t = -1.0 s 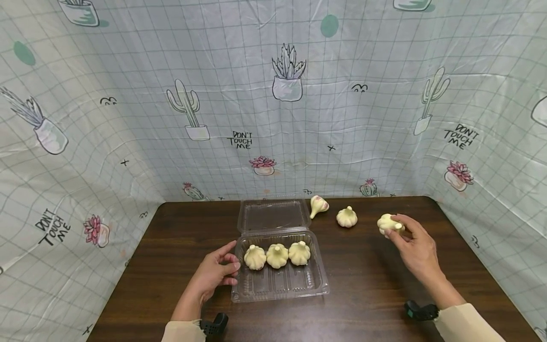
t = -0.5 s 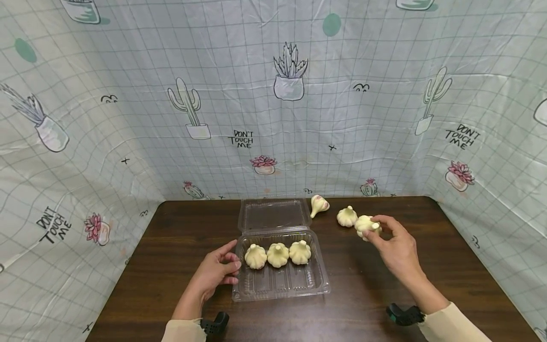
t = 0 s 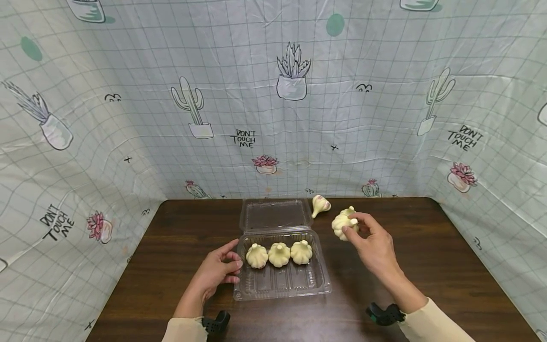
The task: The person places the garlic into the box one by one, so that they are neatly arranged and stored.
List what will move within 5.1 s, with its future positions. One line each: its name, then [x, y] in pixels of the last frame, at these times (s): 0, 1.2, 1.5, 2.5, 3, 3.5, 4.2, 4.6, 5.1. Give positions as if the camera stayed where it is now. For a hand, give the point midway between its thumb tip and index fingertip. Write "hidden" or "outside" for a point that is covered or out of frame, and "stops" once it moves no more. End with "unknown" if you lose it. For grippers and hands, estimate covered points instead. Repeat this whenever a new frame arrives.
white garlic bulb: [343, 227] [277, 253] [266, 265] [254, 281] stops
right hand: [347, 220] [278, 246] [265, 258] [256, 276] [256, 279] [255, 274] [295, 229] [336, 207] [353, 204]

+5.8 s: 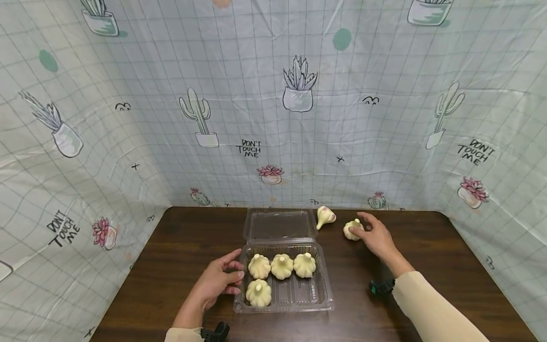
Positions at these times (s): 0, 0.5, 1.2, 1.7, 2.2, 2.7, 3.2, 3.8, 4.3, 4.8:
white garlic bulb: [352, 230] [352, 229] [353, 230] [350, 233] [345, 236] [321, 249] [306, 261] [293, 280] [286, 288] [287, 289]
right hand: [354, 219] [353, 221] [352, 224] [350, 228] [345, 230] [322, 244] [304, 254] [293, 273] [285, 282] [286, 282]

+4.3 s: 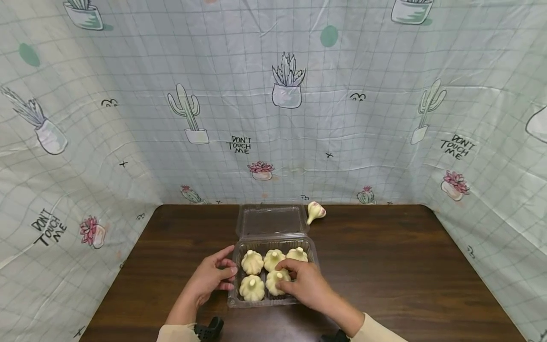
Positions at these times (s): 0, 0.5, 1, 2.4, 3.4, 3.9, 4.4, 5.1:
right hand: [277, 276] [277, 276] [277, 279] [277, 275] [314, 214] [318, 203] [316, 205] [313, 208]

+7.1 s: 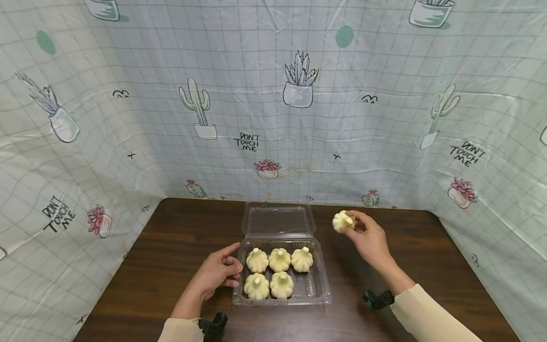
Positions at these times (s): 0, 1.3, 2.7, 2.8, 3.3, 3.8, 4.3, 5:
purple-tinged garlic bulb: [343, 222] [321, 260] [313, 273] [313, 273] [311, 285] [311, 285] [315, 288] [315, 288]
right hand: [344, 219] [322, 255] [313, 265] [313, 266] [306, 276] [307, 277] [324, 241] [319, 235]

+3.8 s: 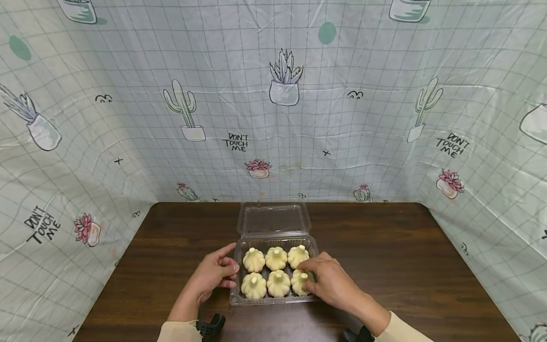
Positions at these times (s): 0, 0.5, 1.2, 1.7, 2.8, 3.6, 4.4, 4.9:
right hand: [301, 274] [316, 238] [312, 232] [313, 230] [319, 238] [323, 245] [322, 284] [320, 286]

